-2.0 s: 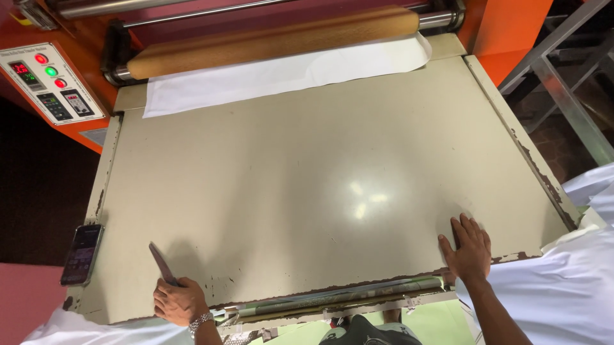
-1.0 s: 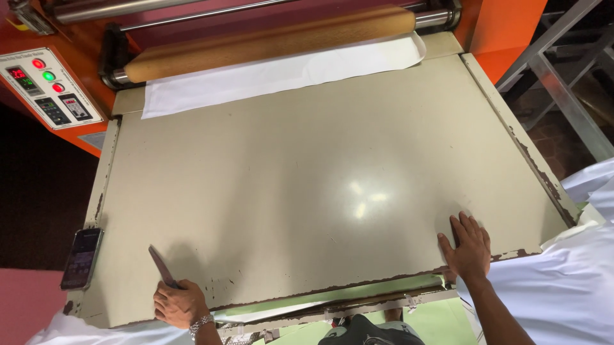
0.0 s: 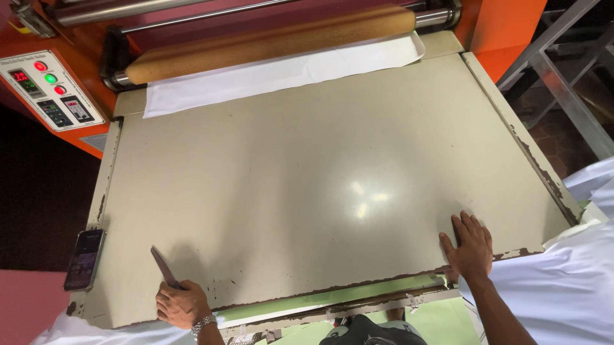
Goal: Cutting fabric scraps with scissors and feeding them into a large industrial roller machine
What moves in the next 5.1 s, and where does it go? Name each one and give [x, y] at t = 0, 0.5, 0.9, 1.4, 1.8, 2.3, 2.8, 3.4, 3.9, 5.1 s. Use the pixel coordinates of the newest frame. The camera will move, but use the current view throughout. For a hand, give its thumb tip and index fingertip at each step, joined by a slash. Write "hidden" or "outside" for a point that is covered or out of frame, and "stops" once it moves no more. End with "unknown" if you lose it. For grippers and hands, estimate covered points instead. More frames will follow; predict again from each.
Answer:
right hand: [443, 235]/[453, 216] [443, 235]/[453, 216] [443, 235]/[453, 216] [443, 235]/[453, 215] [442, 234]/[453, 215] [443, 234]/[453, 216] [443, 235]/[453, 216] [443, 235]/[453, 216] [443, 235]/[453, 216] [452, 192]/[456, 188]

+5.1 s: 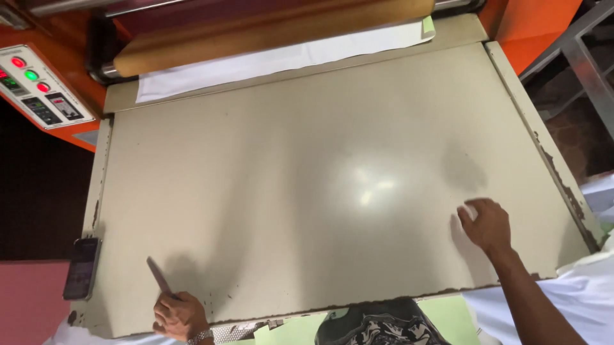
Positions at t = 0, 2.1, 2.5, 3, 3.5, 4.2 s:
left hand: [173, 291]/[162, 295] [296, 230]/[293, 236] [211, 264]/[193, 263] [190, 286]/[168, 286] stops
right hand: [461, 209]/[466, 204] [403, 226]/[410, 209] [404, 230]/[406, 218] stops

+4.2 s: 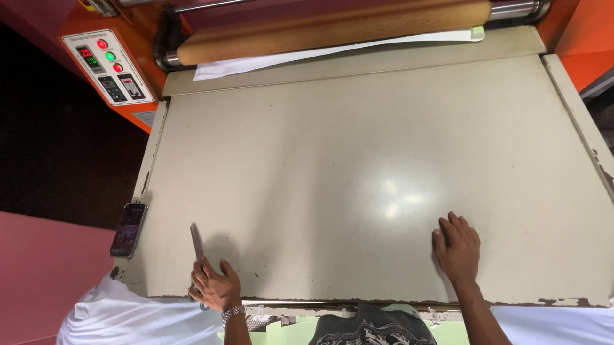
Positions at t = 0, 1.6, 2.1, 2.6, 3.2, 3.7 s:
right hand: [438, 232]/[441, 222] [450, 248]/[453, 238] outside outside outside outside

